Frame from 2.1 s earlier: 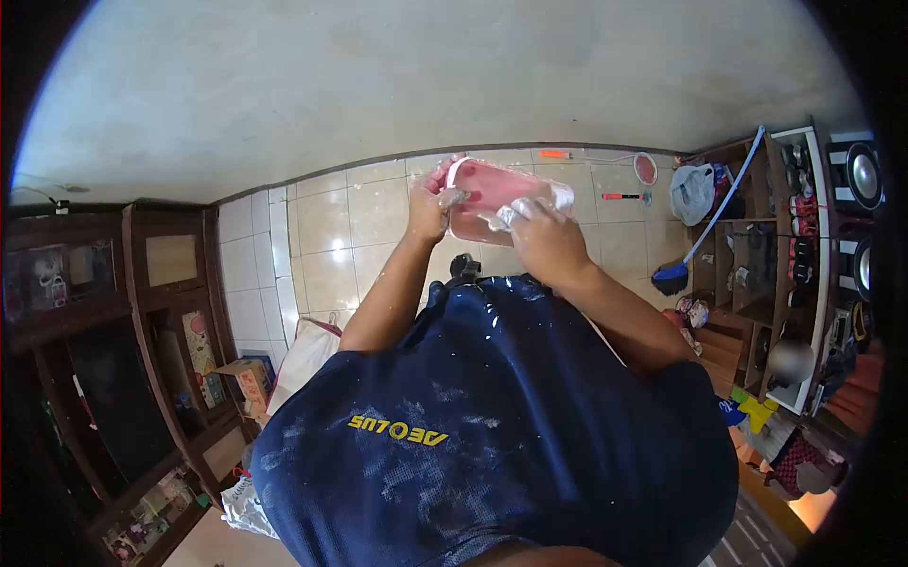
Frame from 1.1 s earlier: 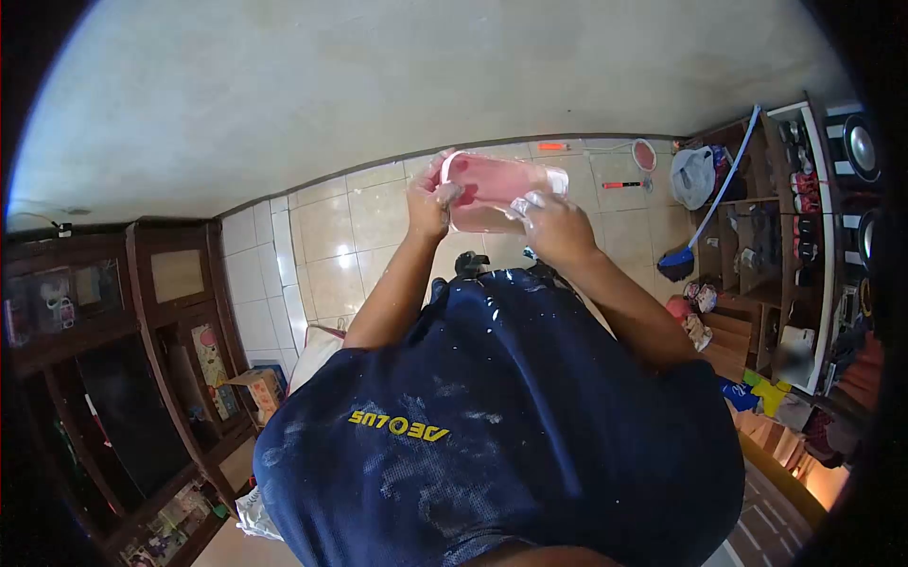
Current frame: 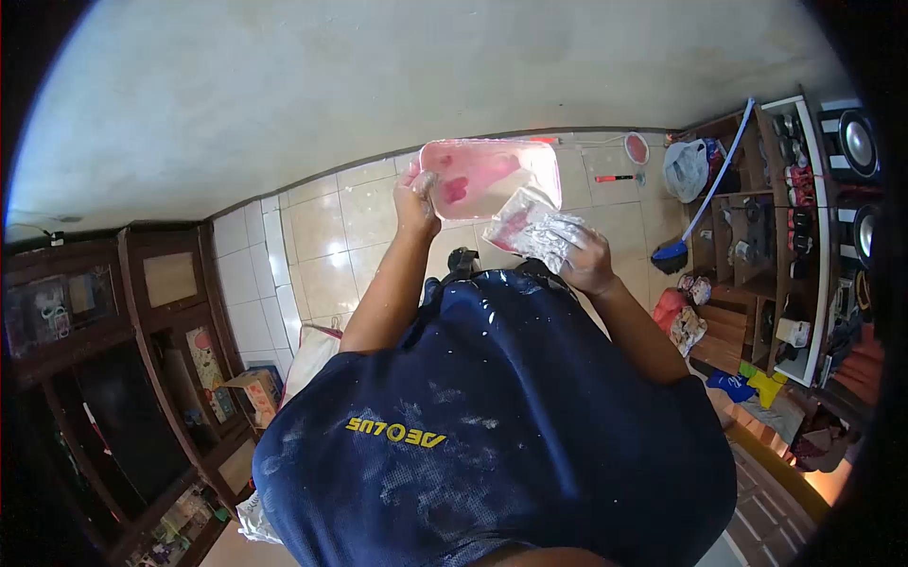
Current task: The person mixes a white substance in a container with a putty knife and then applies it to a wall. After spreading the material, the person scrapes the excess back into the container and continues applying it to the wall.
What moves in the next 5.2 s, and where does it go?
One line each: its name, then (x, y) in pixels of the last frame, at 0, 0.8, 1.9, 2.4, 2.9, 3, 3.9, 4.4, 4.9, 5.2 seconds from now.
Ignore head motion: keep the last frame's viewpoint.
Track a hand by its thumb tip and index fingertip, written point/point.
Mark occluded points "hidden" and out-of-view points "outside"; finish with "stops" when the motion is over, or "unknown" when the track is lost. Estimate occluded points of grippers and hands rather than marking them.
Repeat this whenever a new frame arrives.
pink translucent plastic container: (490, 179) (453, 188) (484, 191) (559, 175) (651, 158) (662, 159) (687, 167) (675, 172) (672, 170) (669, 165)
putty knife coated in white putty: (525, 224) (555, 178) (510, 181) (585, 163) (698, 162) (704, 163) (715, 163) (706, 176) (689, 174) (695, 162)
left hand: (433, 173)/(438, 152) (403, 195)/(403, 170) (441, 188)/(428, 156) (523, 168)/(510, 136) (627, 148)/(612, 117) (640, 149)/(627, 118) (667, 154)/(656, 126) (652, 161)/(644, 130) (648, 157)/(637, 125) (648, 154)/(636, 120)
right hand: (547, 252)/(545, 236) (565, 186)/(566, 176) (538, 192)/(532, 181) (607, 177)/(602, 169) (711, 174)/(708, 165) (715, 177)/(712, 167) (725, 181)/(722, 175) (719, 191)/(715, 184) (701, 187)/(699, 181) (705, 176)/(703, 171)

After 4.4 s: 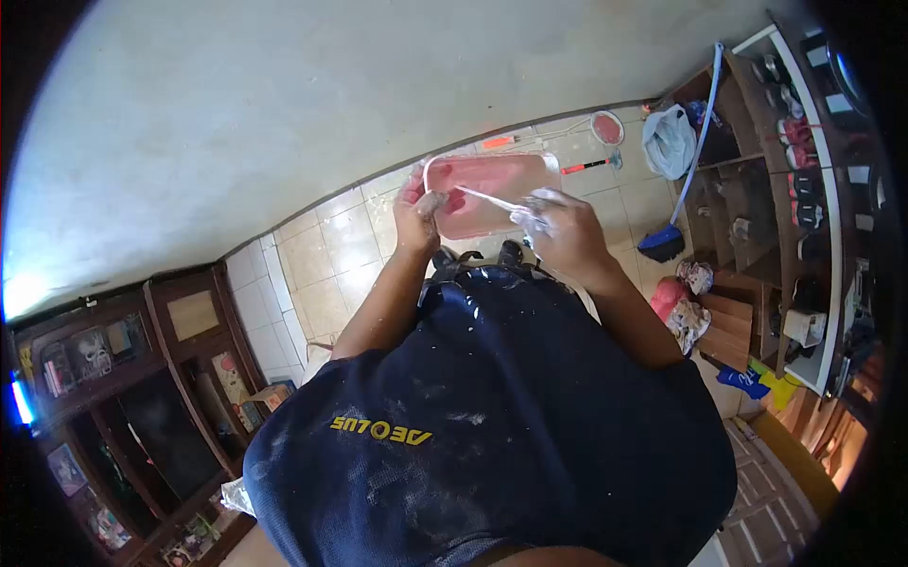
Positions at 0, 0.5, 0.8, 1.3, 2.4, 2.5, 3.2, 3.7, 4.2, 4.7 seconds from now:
pink translucent plastic container: (492, 194) (487, 194) (478, 190) (479, 190) (472, 186) (469, 185) (468, 188) (478, 194) (467, 199) (479, 202)
putty knife coated in white putty: (498, 201) (488, 199) (497, 181) (478, 189) (490, 165) (488, 185) (486, 193) (479, 207) (470, 223) (483, 226)
left hand: (440, 197)/(436, 160) (435, 194)/(427, 157) (429, 193)/(420, 154) (429, 193)/(423, 154) (421, 186)/(419, 156) (420, 185)/(419, 156) (417, 191)/(415, 155) (428, 192)/(422, 154) (419, 195)/(416, 158) (429, 194)/(432, 163)
right hand: (523, 216)/(525, 205) (511, 212)/(511, 203) (518, 194)/(517, 187) (508, 200)/(506, 194) (517, 184)/(511, 169) (507, 192)/(501, 178) (506, 198)/(498, 185) (502, 217)/(499, 208) (488, 229)/(488, 220) (505, 236)/(507, 225)

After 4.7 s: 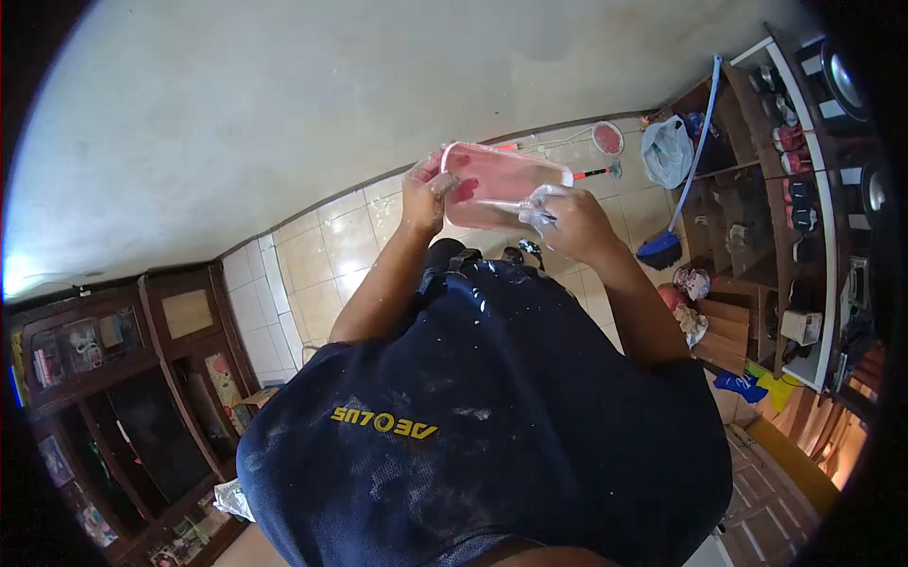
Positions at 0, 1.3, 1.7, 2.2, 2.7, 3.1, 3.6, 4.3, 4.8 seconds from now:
pink translucent plastic container: (504, 187) (464, 176) (470, 169) (475, 174) (491, 162) (501, 160) (506, 171) (508, 166) (508, 176)
putty knife coated in white putty: (511, 207) (486, 177) (512, 169) (519, 172) (491, 182) (504, 172) (521, 144) (561, 161) (545, 165)
left hand: (456, 177)/(459, 149) (429, 171)/(426, 132) (428, 169)/(423, 125) (440, 173)/(431, 131) (441, 160)/(429, 125) (452, 164)/(440, 128) (458, 164)/(451, 134) (460, 161)/(457, 130) (460, 167)/(456, 138)
right hand: (532, 216)/(533, 207) (505, 193)/(506, 184) (525, 189)/(527, 179) (536, 194)/(539, 181) (512, 198)/(510, 188) (522, 190)/(525, 180) (558, 162)/(551, 150) (581, 183)/(581, 171) (571, 183)/(566, 169)

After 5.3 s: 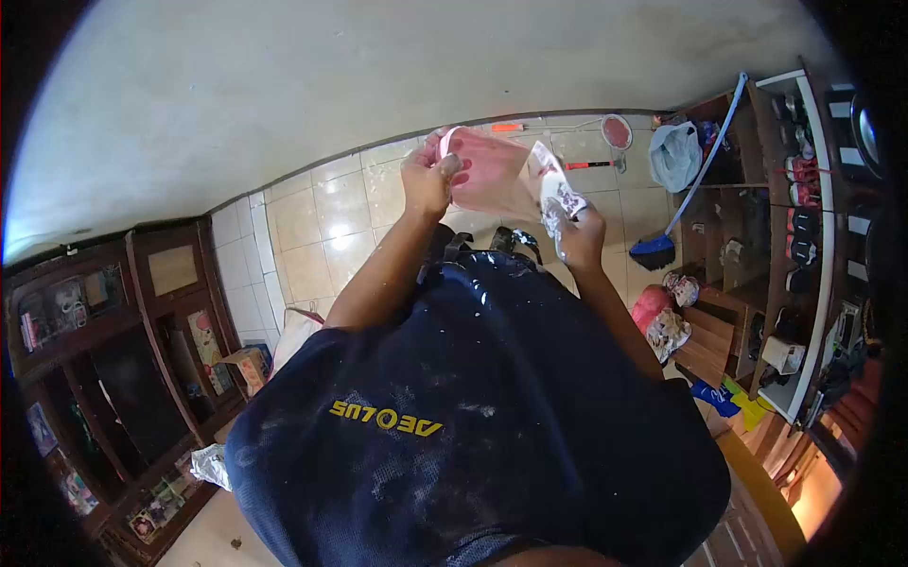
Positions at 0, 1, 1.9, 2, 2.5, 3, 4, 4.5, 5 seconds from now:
pink translucent plastic container: (498, 176) (428, 160) (362, 169) (361, 166) (328, 157) (321, 169) (310, 159) (310, 166) (303, 164)
putty knife coated in white putty: (552, 184) (494, 208) (448, 146) (413, 160) (406, 171) (414, 156) (402, 156) (411, 163) (325, 182)
left hand: (455, 159)/(451, 133) (375, 163)/(387, 152) (316, 170)/(328, 153) (312, 166)/(326, 151) (287, 162)/(296, 144) (285, 174)/(288, 150) (278, 166)/(276, 145) (278, 175)/(278, 152) (273, 175)/(274, 156)
right hand: (551, 204)/(556, 202) (521, 227)/(512, 213) (460, 164)/(463, 155) (416, 183)/(416, 169) (410, 205)/(407, 192) (418, 166)/(424, 157) (408, 169)/(417, 156) (413, 171)/(423, 160) (343, 203)/(333, 189)

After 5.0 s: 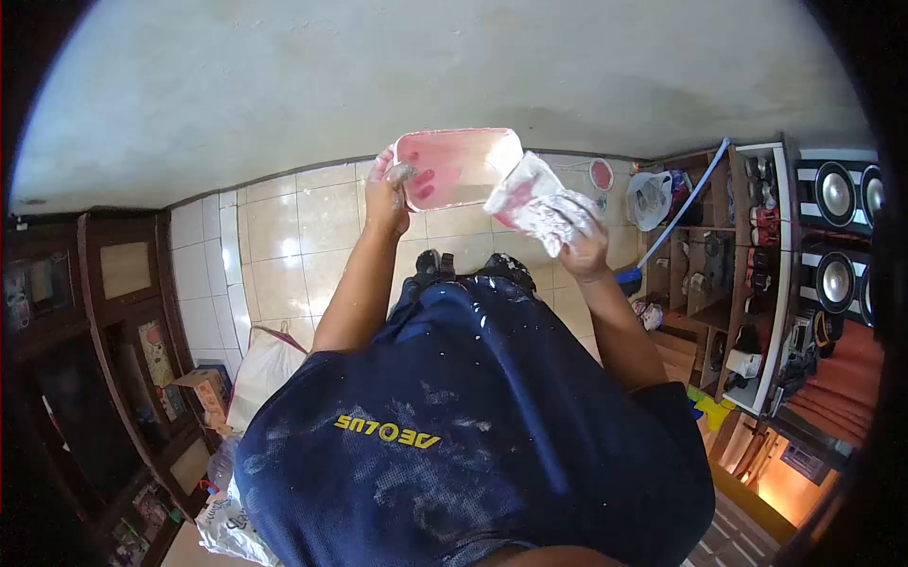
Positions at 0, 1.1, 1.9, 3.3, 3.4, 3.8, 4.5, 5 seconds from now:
pink translucent plastic container: (457, 167) (486, 193) (493, 207) stops
putty knife coated in white putty: (531, 200) (559, 199) (561, 210) (542, 201) (531, 202) (494, 202) (503, 216) (486, 219)
left hand: (410, 169)/(406, 145) (446, 186)/(436, 152) (456, 192)/(448, 166) (448, 180)/(446, 160) (448, 181)/(447, 160) (456, 191)/(455, 163) (457, 190)/(460, 160) (456, 188)/(463, 156)
right hand: (551, 227)/(548, 211) (581, 230)/(581, 215) (569, 238)/(565, 231) (556, 217)/(556, 203) (540, 219)/(537, 204) (524, 227)/(519, 213) (523, 229)/(518, 219) (507, 230)/(504, 220)

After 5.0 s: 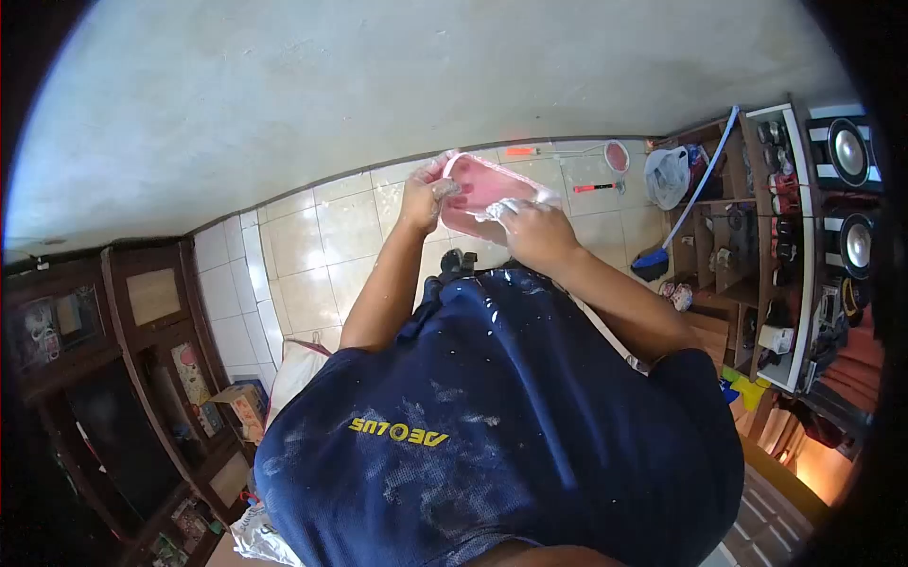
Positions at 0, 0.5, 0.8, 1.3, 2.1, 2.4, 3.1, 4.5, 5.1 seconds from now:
pink translucent plastic container: (492, 198) (506, 193) (525, 194) (605, 167) (698, 135) (705, 147) (691, 159) (635, 195) (568, 258)
putty knife coated in white putty: (485, 214) (507, 187) (540, 186) (623, 174) (714, 142) (739, 152) (718, 161) (689, 204) (613, 275)
left hand: (455, 186)/(459, 154) (466, 179)/(470, 150) (490, 170)/(496, 143) (588, 130)/(597, 113) (697, 108)/(697, 101) (698, 110)/(699, 103) (675, 136)/(674, 121) (618, 190)/(610, 165) (546, 267)/(535, 239)
right hand: (508, 222)/(505, 213) (534, 203)/(530, 190) (570, 204)/(560, 189) (640, 191)/(634, 178) (728, 157)/(721, 147) (754, 165)/(753, 156) (726, 177)/(723, 170) (702, 220)/(695, 206) (643, 286)/(630, 302)

